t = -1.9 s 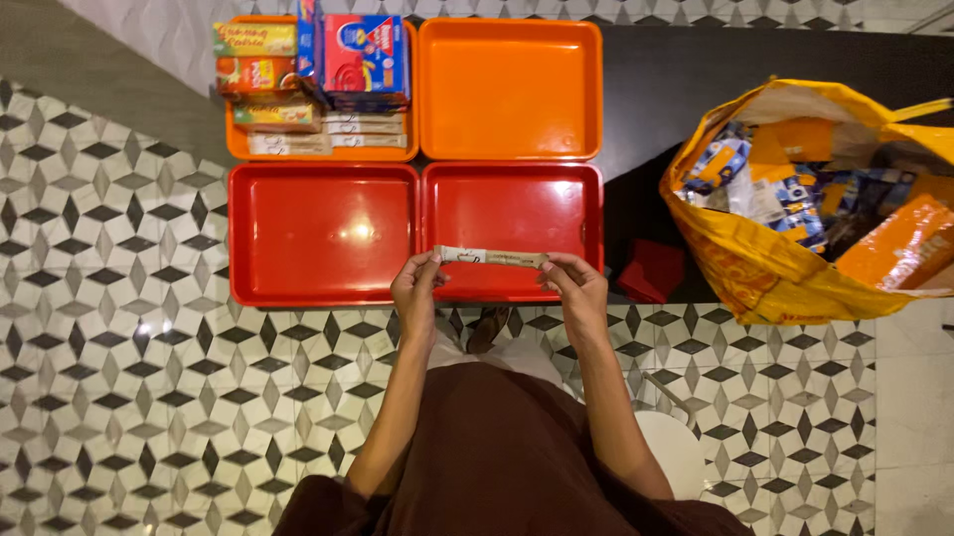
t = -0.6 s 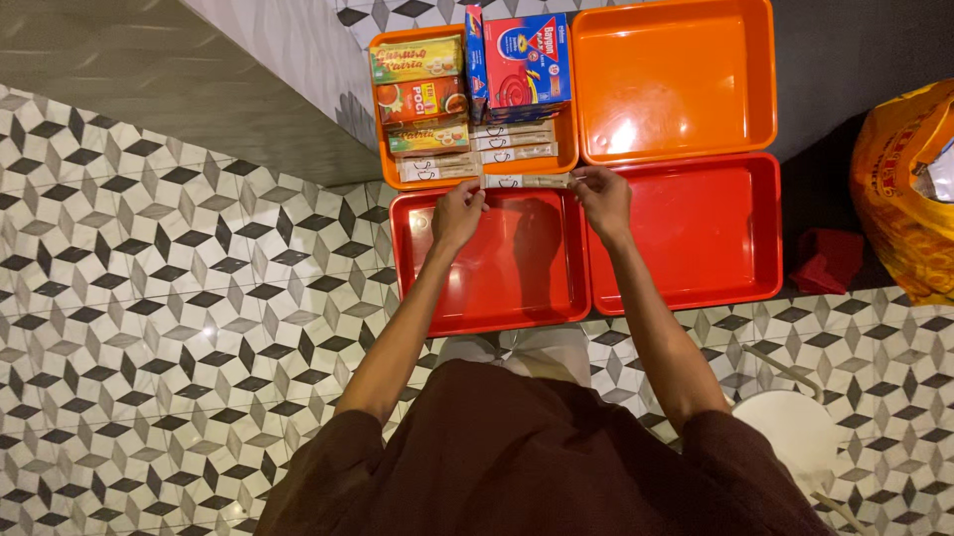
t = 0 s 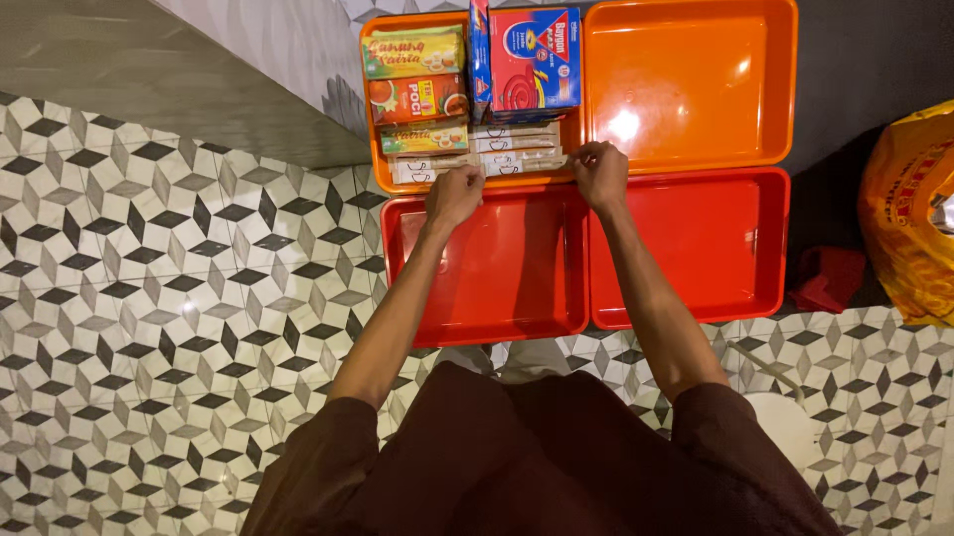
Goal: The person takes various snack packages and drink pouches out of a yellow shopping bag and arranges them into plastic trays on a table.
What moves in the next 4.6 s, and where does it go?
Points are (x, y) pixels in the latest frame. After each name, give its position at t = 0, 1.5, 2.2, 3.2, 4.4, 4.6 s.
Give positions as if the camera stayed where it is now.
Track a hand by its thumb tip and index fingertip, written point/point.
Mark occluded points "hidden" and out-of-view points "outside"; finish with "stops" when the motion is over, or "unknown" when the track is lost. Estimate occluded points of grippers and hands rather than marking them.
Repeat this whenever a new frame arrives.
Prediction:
left hand: (481, 175)/(483, 176) (526, 203)/(519, 177) (509, 188)/(502, 154) (506, 200)/(501, 173) stops
right hand: (573, 159)/(576, 154) (546, 185)/(536, 164) (551, 194)/(534, 172) (543, 200)/(532, 176) (537, 190)/(532, 180) (536, 190)/(531, 179)

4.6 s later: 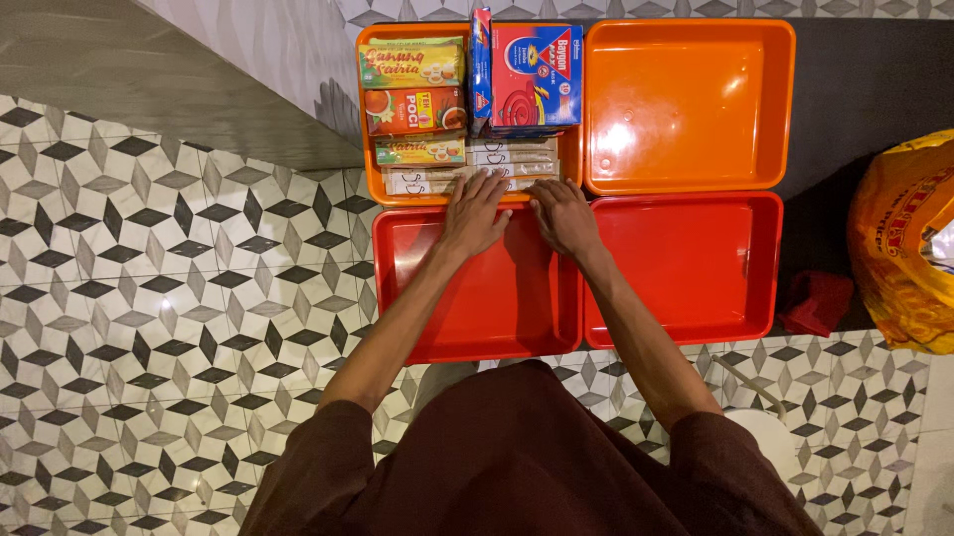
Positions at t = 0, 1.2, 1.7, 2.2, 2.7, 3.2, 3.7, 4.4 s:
right hand: (534, 201)/(529, 189) (535, 192)/(534, 174) (535, 189)/(534, 173) (533, 188)/(533, 165) (533, 186)/(534, 163) (533, 192)/(534, 171) (532, 193)/(533, 171) (530, 179)/(534, 155)

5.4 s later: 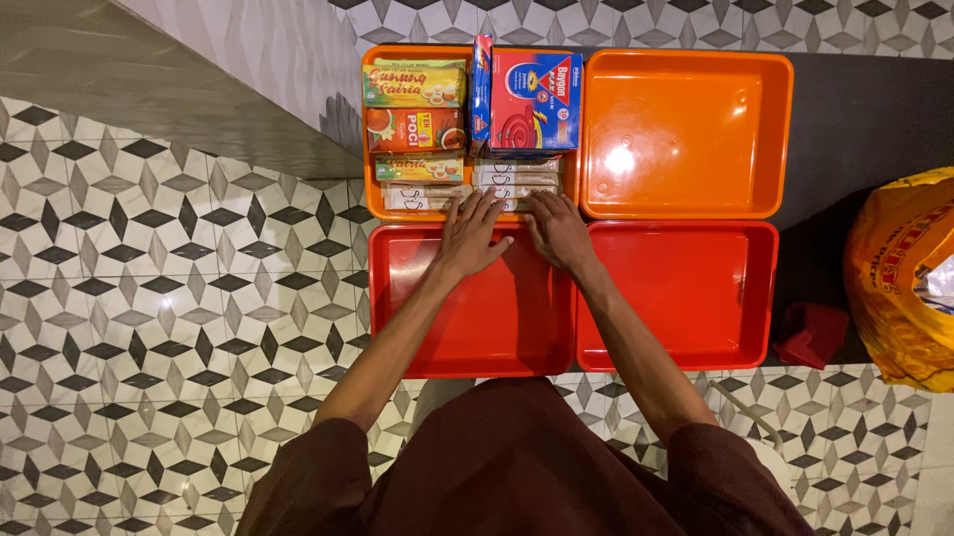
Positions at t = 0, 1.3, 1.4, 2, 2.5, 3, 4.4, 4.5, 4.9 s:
left hand: (509, 241)/(499, 199) (462, 242)/(453, 207) (454, 254)/(443, 219) (468, 340)/(462, 305) (525, 385)/(521, 350) (650, 438)/(650, 405) (785, 418)/(801, 385) (823, 400)/(839, 369) (941, 326)/outside
right hand: (529, 217)/(529, 196) (564, 224)/(560, 210) (574, 239)/(570, 219) (514, 348)/(523, 316) (584, 410)/(602, 376) (711, 461)/(730, 429) (858, 464)/(882, 438) (890, 459)/(914, 434) outside

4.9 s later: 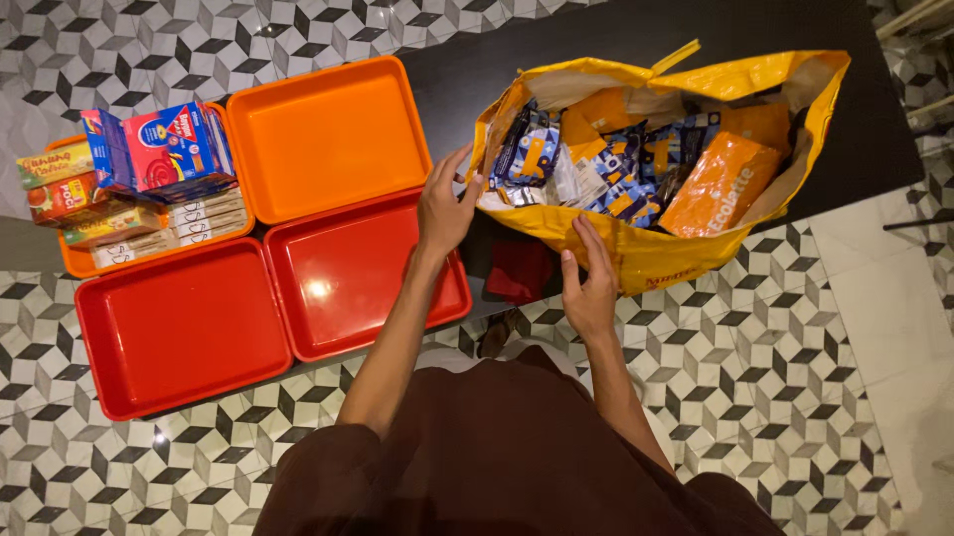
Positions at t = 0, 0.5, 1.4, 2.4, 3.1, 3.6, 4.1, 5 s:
orange Eco Latte hazelnut pouch: (531, 152) (531, 152) (538, 143) (597, 116) (580, 164) (536, 190) (465, 236) (322, 115)
left hand: (480, 177)/(468, 145) (501, 178)/(494, 147) (506, 126)/(501, 127) (593, 92)/(583, 97) (516, 184)/(490, 150) (523, 256)/(492, 210) (461, 297)/(425, 257) (305, 191)/(269, 164)
right hand: (568, 252)/(578, 221) (569, 240)/(577, 214) (574, 239)/(580, 214) (562, 200)/(584, 157) (583, 245)/(584, 199) (566, 272)/(549, 234) (500, 279)/(493, 274) (357, 136)/(355, 145)

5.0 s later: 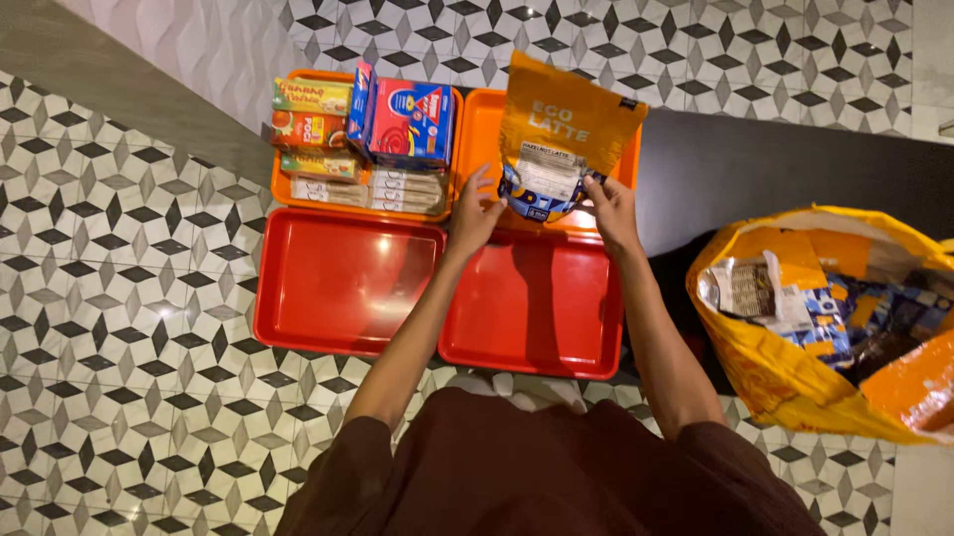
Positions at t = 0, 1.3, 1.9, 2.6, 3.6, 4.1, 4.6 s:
orange Eco Latte hazelnut pouch: (560, 141) (508, 73) (507, 77) (515, 71) stops
left hand: (505, 201)/(486, 162) (511, 170)/(487, 131) (508, 172)/(486, 135) (516, 223)/(498, 186) (621, 352)/(629, 319) (815, 356)/(831, 336) (783, 381)/(771, 362)
right hand: (589, 178)/(577, 183) (538, 113)/(532, 112) (540, 128)/(538, 109) (578, 244)/(577, 231) (688, 390)/(681, 374) (952, 461)/(938, 438) (837, 334)/(857, 320)

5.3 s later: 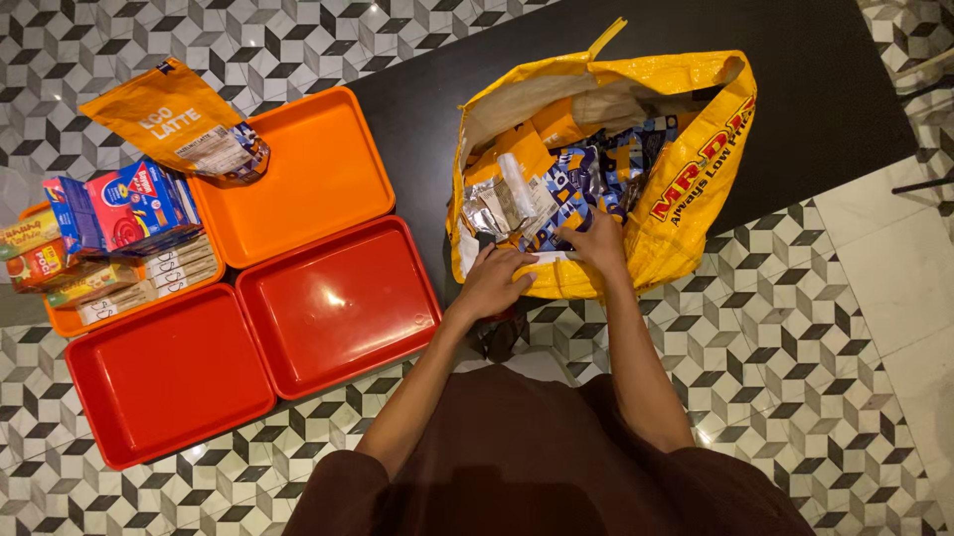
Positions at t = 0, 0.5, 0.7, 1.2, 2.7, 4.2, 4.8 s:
orange Eco Latte vanilla pouch: (549, 185) (577, 174) (555, 153) (496, 161) (395, 293) (241, 162) (239, 148)
left hand: (532, 278)/(534, 260) (521, 246)/(521, 218) (527, 232)/(536, 216) (520, 238)/(540, 225) (367, 354)/(350, 332) (200, 198)/(200, 205) (192, 183)/(193, 181)
right hand: (557, 232)/(570, 221) (598, 216)/(611, 204) (562, 236)/(573, 216) (529, 272)/(537, 238) (456, 311)/(448, 299) (282, 156)/(284, 155) (284, 148)/(281, 138)

